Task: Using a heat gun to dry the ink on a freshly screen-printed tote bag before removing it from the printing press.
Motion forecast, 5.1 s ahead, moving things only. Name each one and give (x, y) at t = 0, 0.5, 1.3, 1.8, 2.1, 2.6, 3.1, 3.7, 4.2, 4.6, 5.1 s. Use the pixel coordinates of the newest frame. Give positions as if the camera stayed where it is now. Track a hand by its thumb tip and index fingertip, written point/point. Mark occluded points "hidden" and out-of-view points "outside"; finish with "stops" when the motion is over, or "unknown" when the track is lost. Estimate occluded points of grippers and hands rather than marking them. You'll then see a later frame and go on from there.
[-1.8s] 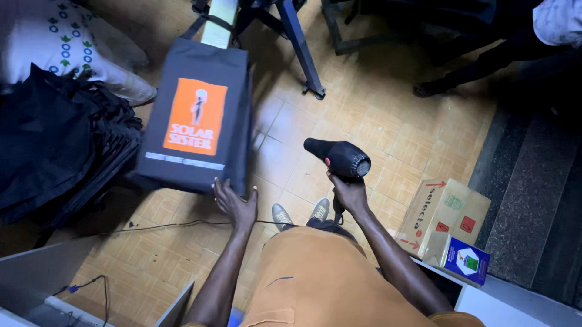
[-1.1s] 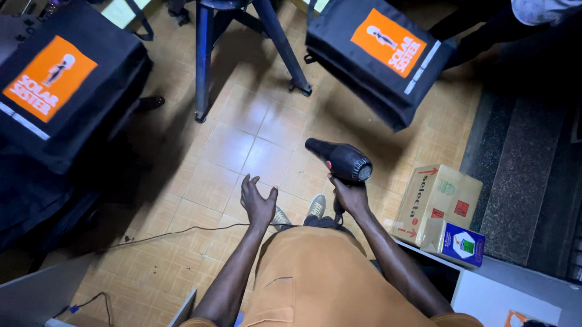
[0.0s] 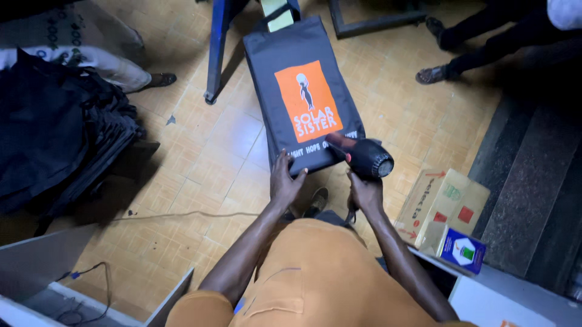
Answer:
black hair dryer: (366, 156) (364, 152) (354, 143) (354, 144) (364, 143) (371, 146) (372, 140) (374, 136) (368, 138) stops
dark tote bag with orange logo: (304, 95) (300, 98) (300, 98) (299, 102) (303, 97) (304, 96) (307, 98) (313, 96) stops
rotating screen-printing carousel: (276, 13) outside outside outside outside outside (276, 2) hidden hidden hidden hidden
left hand: (306, 171)/(293, 158) (306, 172)/(290, 156) (302, 169)/(286, 151) (221, 102)/(197, 85) (301, 155)/(286, 135) (323, 185)/(317, 168) (323, 179)/(312, 157) (322, 165)/(278, 143) stops
right hand: (347, 175)/(351, 183) (345, 169)/(345, 177) (337, 160)/(340, 169) (337, 161)/(341, 167) (345, 160)/(348, 165) (351, 162)/(353, 169) (352, 155)/(352, 163) (353, 157)/(355, 162) (352, 155)/(355, 160) (352, 154)/(358, 160) (349, 152)/(354, 157)

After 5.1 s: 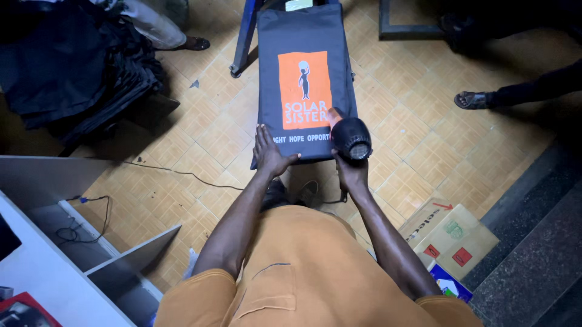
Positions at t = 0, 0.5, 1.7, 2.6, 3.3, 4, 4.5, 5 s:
black hair dryer: (350, 138) (350, 134) (350, 132) (348, 132) (343, 140) (340, 136) (341, 138) (368, 146)
right hand: (330, 152)/(334, 158) (331, 149)/(331, 159) (328, 149)/(331, 157) (329, 147)/(332, 156) (329, 149)/(334, 160) (324, 155)/(329, 164) (327, 159)/(330, 166) (342, 158)/(350, 152)

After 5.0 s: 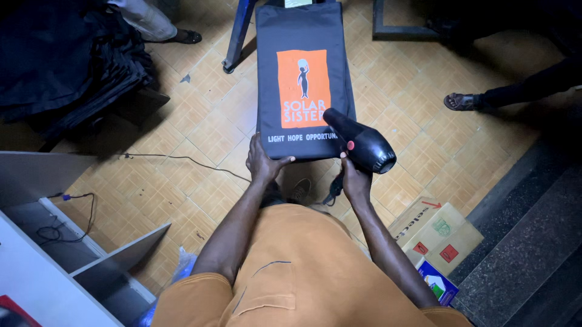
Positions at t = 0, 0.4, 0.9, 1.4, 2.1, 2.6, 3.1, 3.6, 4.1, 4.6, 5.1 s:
dark tote bag with orange logo: (303, 83) (304, 83) (305, 83) (305, 83) (305, 83) (306, 82) (309, 83) (285, 85) (201, 70) (124, 28) outside
dark tote bag with orange logo: hidden hidden hidden hidden hidden hidden hidden outside outside (481, 10) (413, 64)
left hand: (295, 159)/(259, 132) (296, 160)/(261, 133) (296, 160)/(262, 133) (295, 160)/(262, 133) (296, 159)/(262, 132) (295, 160)/(263, 133) (298, 160)/(263, 131) (287, 153)/(270, 133) (255, 140)/(225, 126) (278, 141)/(256, 128) (284, 140)/(267, 126)

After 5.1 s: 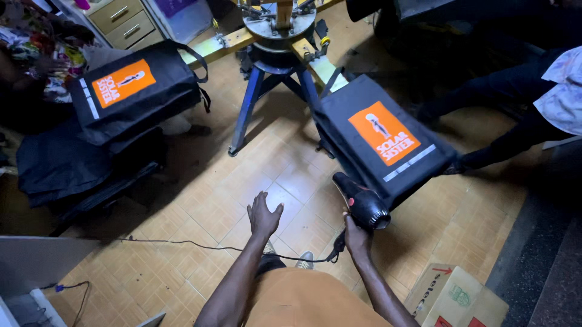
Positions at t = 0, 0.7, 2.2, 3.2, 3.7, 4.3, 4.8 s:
black hair dryer: (365, 204) (357, 204) (343, 157) (351, 177) (337, 159) (342, 194) (340, 196)
dark tote bag with orange logo: (130, 86) (128, 51) stops
dark tote bag with orange logo: (382, 134) (309, 155) (303, 154) stops
rotating screen-printing carousel: (281, 22) (271, 49) (225, 15) (238, 25) (255, 47) (258, 57) (257, 39)
left hand: (282, 203)/(267, 193) (302, 204)/(280, 185) (302, 217)/(269, 192) (300, 219)/(281, 189) (301, 221)/(276, 192) (305, 220)/(275, 192) (303, 217)/(267, 192)
right hand: (343, 213)/(348, 210) (337, 216)/(338, 213) (326, 173)/(325, 177) (339, 194)/(340, 196) (326, 174)/(328, 180) (329, 212)/(330, 215) (325, 216)/(328, 218)

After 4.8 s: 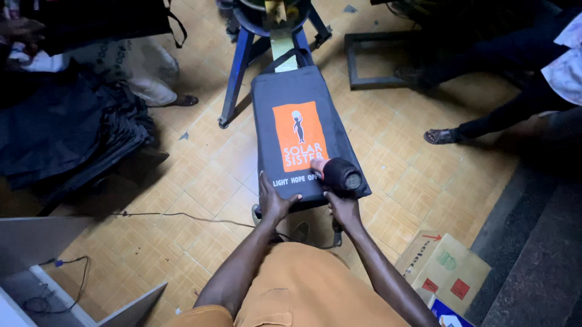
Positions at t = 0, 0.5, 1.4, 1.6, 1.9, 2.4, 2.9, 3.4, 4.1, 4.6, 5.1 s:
black hair dryer: (339, 174) (340, 145) (332, 123) (330, 131) (347, 159) (343, 154) (334, 153) (338, 142) (359, 167) (354, 177) (345, 171)
left hand: (301, 196)/(263, 171) (301, 195)/(263, 170) (301, 196)/(263, 170) (301, 197)/(263, 171) (298, 196)/(261, 170) (270, 177)/(262, 178) (268, 182)/(262, 177) (290, 191)/(271, 171) (304, 199)/(280, 174) (313, 206)/(295, 177) (310, 215)/(297, 180)
right hand: (324, 195)/(327, 196) (327, 167)/(326, 168) (321, 144)/(321, 151) (317, 151)/(318, 160) (334, 179)/(336, 185) (328, 175)/(329, 182) (320, 167)/(323, 164) (324, 160)/(324, 166) (340, 181)/(337, 188) (335, 191)/(334, 188) (330, 186)/(330, 183)

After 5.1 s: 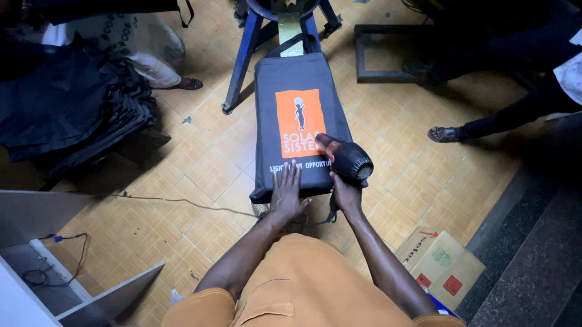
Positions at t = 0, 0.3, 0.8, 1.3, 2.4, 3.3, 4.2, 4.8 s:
black hair dryer: (348, 160) (348, 159) (348, 158) (348, 163) (348, 157) (342, 155) (342, 146) (341, 153)
dark tote bag with orange logo: (299, 120) (299, 120) (298, 120) (298, 120) (299, 120) (299, 120) (299, 120) (279, 121)
left hand: (311, 202)/(300, 166) (300, 184)/(270, 157) (301, 185)/(267, 158) (299, 185)/(265, 157) (299, 184)/(263, 156) (299, 184)/(262, 155) (299, 184)/(263, 156) (268, 184)/(237, 156)
right hand: (332, 175)/(332, 172) (331, 176)/(332, 174) (329, 173)/(330, 172) (331, 177)/(334, 172) (331, 174)/(328, 184) (325, 170)/(326, 179) (326, 164)/(327, 172) (326, 172)/(327, 176)

